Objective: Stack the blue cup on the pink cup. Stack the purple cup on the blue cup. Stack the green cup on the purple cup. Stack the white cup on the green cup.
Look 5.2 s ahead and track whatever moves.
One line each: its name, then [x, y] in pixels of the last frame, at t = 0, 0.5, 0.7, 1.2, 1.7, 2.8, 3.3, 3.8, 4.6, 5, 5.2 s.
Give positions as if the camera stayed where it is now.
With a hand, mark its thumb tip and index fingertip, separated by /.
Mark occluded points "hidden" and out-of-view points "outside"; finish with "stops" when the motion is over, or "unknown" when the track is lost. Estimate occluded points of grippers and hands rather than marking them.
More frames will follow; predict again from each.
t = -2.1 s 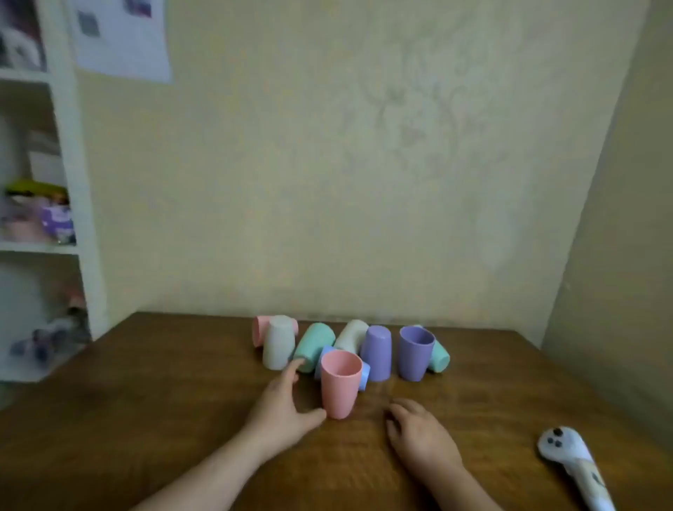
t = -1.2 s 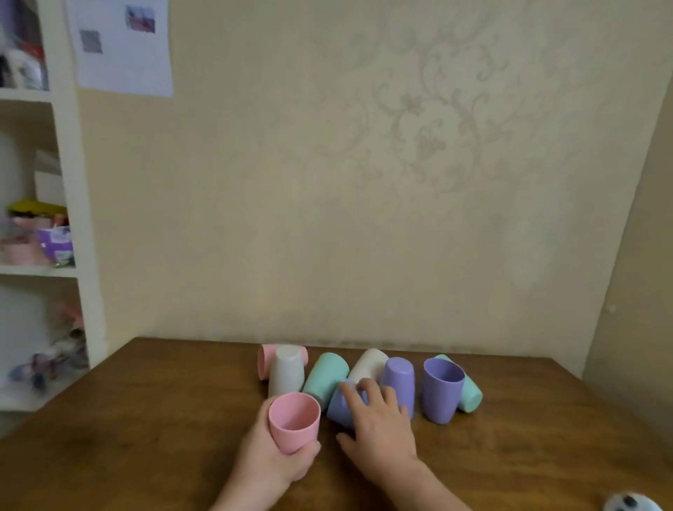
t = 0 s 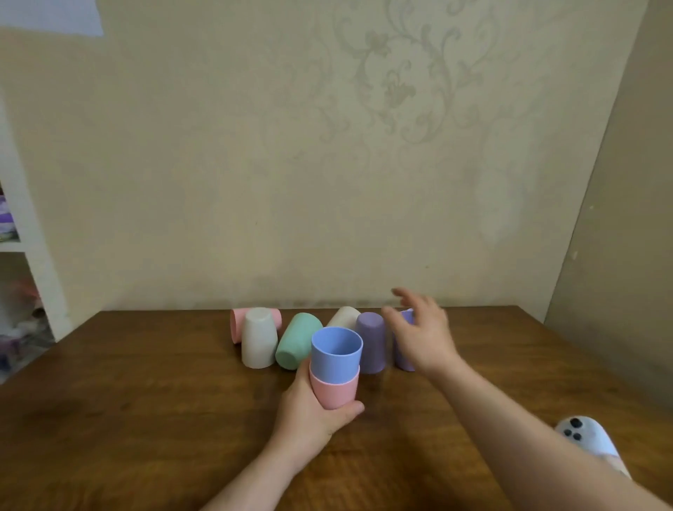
pink plastic cup: [334, 389] [343, 377] [344, 407] stops
purple plastic cup: [403, 348] [403, 348] [411, 352] [422, 324] [350, 327] [359, 339] stops
green plastic cup: [428, 333] [428, 333] [428, 333] [428, 333] [428, 333] [421, 361] [439, 320] [357, 298] [356, 306] stops
white plastic cup: [259, 338] [259, 338] [259, 338] [259, 338] [259, 338] [259, 338] [259, 338] [259, 338] [265, 348] [245, 365] [228, 370]
left hand: [367, 408]/[328, 356] [362, 393]/[307, 330] [363, 360]/[310, 303] [365, 359]/[333, 322] [365, 356]/[340, 317] [365, 365]/[335, 323] [370, 338]/[348, 312] [364, 362]/[343, 314] [267, 331]/[291, 307] [225, 351]/[260, 321] [207, 368]/[231, 333]
right hand: [387, 310]/[395, 293] [390, 335]/[403, 304] [385, 348]/[412, 308] [388, 302]/[415, 289] [320, 331]/[344, 292] [406, 377]/[426, 322] [402, 322]/[451, 286] [326, 325]/[355, 271] [318, 367]/[348, 328] [315, 373]/[346, 329] [317, 373]/[346, 330]

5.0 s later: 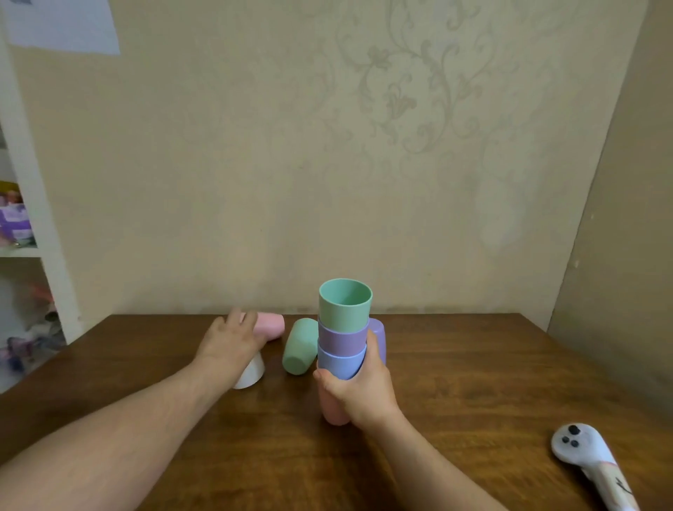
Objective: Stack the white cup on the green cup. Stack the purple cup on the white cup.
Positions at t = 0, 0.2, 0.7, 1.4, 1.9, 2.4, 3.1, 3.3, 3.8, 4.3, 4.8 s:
white plastic cup: [249, 368] [232, 373] [253, 395] [246, 286] [351, 265] [346, 280] [322, 271] stops
purple plastic cup: [377, 338] [377, 338] [377, 338] [377, 338] [377, 338] [377, 338] [377, 338] [358, 350] [384, 366] [375, 363] [373, 361]
left hand: [229, 353]/[264, 325] [212, 370]/[236, 336] [274, 411]/[264, 335] [270, 283]/[248, 262] [369, 293]/[348, 260] [371, 309]/[346, 281] [349, 347]/[326, 317] [351, 346]/[322, 315] [346, 349]/[325, 324] [347, 349]/[324, 321] [352, 348]/[324, 317]
right hand: [316, 375]/[347, 333] [318, 375]/[347, 334] [314, 375]/[347, 330] [313, 375]/[348, 322] [315, 375]/[348, 324] [313, 377]/[343, 334] [383, 333]/[375, 300] [357, 353]/[349, 319] [379, 378]/[405, 345] [362, 370]/[393, 331] [360, 372]/[377, 337]

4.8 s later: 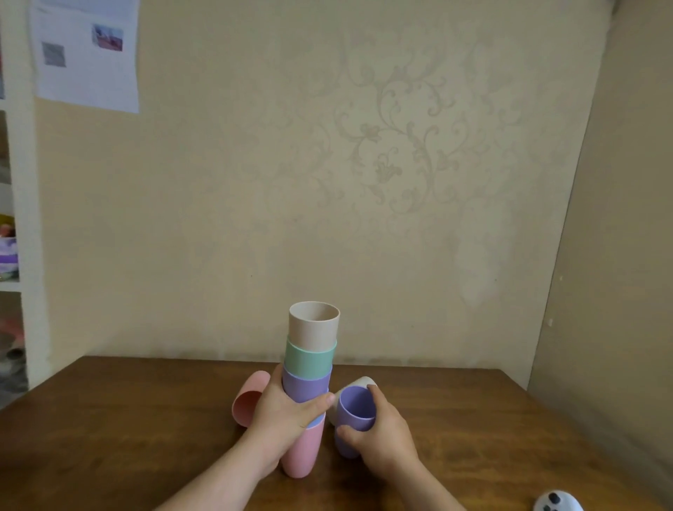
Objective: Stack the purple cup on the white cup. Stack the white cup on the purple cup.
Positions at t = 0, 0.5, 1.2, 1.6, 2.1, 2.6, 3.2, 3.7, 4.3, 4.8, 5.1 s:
purple plastic cup: [355, 418] [351, 417] [375, 270] [318, 300] stops
white plastic cup: [357, 386] [357, 386] [357, 386] [357, 386] [359, 423] [383, 421] [356, 403] [355, 403] [382, 262] [319, 272] [349, 274]
left hand: [335, 404]/[308, 369] [342, 348]/[295, 307] [336, 342]/[311, 324] [336, 342]/[311, 325] [334, 346]/[312, 330] [336, 344]/[313, 328] [339, 336]/[289, 293] [343, 310]/[322, 294] [342, 309]/[319, 295] [341, 331]/[319, 307] [292, 482]/[299, 401]
right hand: [342, 429]/[360, 392] [338, 427]/[362, 386] [371, 250]/[401, 246] [300, 313]/[324, 279] [376, 443]/[362, 395] [383, 443]/[393, 394] [339, 401]/[372, 360] [336, 406]/[367, 377] [382, 237]/[402, 243] [297, 281]/[320, 262] [302, 316]/[328, 296]

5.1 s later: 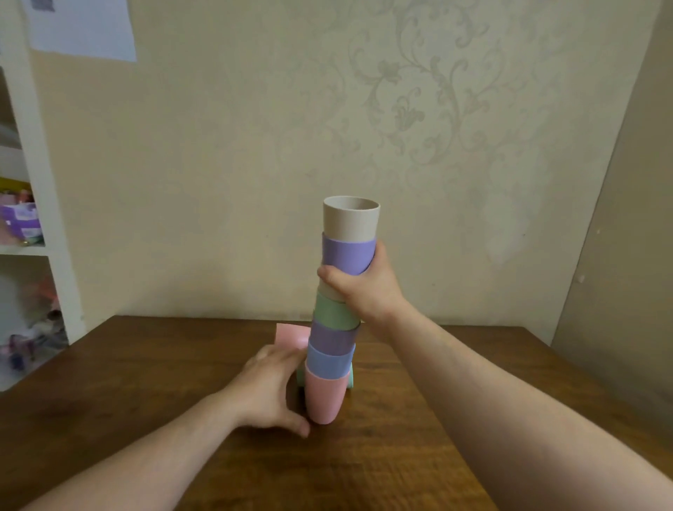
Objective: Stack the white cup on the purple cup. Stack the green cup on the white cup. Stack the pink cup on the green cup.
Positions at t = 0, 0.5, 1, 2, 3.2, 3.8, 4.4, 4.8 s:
green plastic cup: [302, 374] [322, 366] [295, 385] [358, 149] [379, 189] stops
pink plastic cup: [292, 337] [292, 337] [292, 337] [292, 337] [313, 353] [260, 368] [354, 68] [387, 119]
left hand: [315, 430]/[320, 356] [328, 376]/[335, 347] [310, 410]/[301, 350] [375, 136]/[344, 131] [332, 344]/[322, 335] [274, 392]/[263, 337] [384, 59]/[334, 51] [405, 117]/[362, 93]
right hand: [320, 271]/[346, 251] [343, 271]/[361, 258] [341, 268]/[362, 257] [335, 271]/[358, 255] [334, 320]/[357, 295] [334, 315]/[358, 292] [330, 319]/[356, 294] [331, 323]/[357, 294]

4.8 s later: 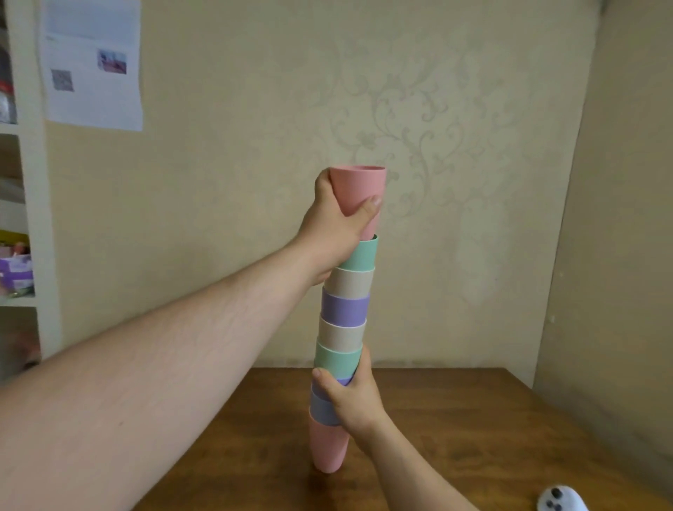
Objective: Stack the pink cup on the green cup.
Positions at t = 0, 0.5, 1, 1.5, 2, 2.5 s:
pink plastic cup: [329, 447] [329, 447] [329, 447] [329, 447] [328, 437] [320, 398]
blue plastic cup: [324, 412] [324, 412] [324, 412] [324, 412] [331, 409] [321, 371]
purple plastic cup: [321, 389] [321, 389] [321, 389] [321, 389] [339, 391] [323, 351]
green plastic cup: [338, 362] [338, 362] [338, 362] [338, 362] [335, 360] [326, 330]
white plastic cup: [341, 336] [341, 336] [341, 336] [341, 336] [338, 335] [329, 309]
purple plastic cup: [345, 310] [345, 310] [345, 310] [345, 310] [339, 310] [331, 287]
white plastic cup: [350, 282] [350, 282] [350, 282] [350, 282] [341, 282] [333, 264]
green plastic cup: [361, 254] [361, 254] [361, 254] [361, 254] [345, 252] [335, 241]
pink plastic cup: [359, 196] [340, 220] [349, 220] [356, 221] [351, 219] [342, 213]
left hand: [374, 193]/[340, 171] [352, 228]/[327, 209] [364, 235]/[334, 200] [369, 286]/[340, 245] [356, 371]/[336, 333] [327, 405]/[307, 370]
right hand: [316, 371]/[339, 342] [316, 369]/[340, 341] [314, 371]/[338, 340] [313, 373]/[336, 340] [314, 446]/[337, 386] [315, 419]/[327, 385]

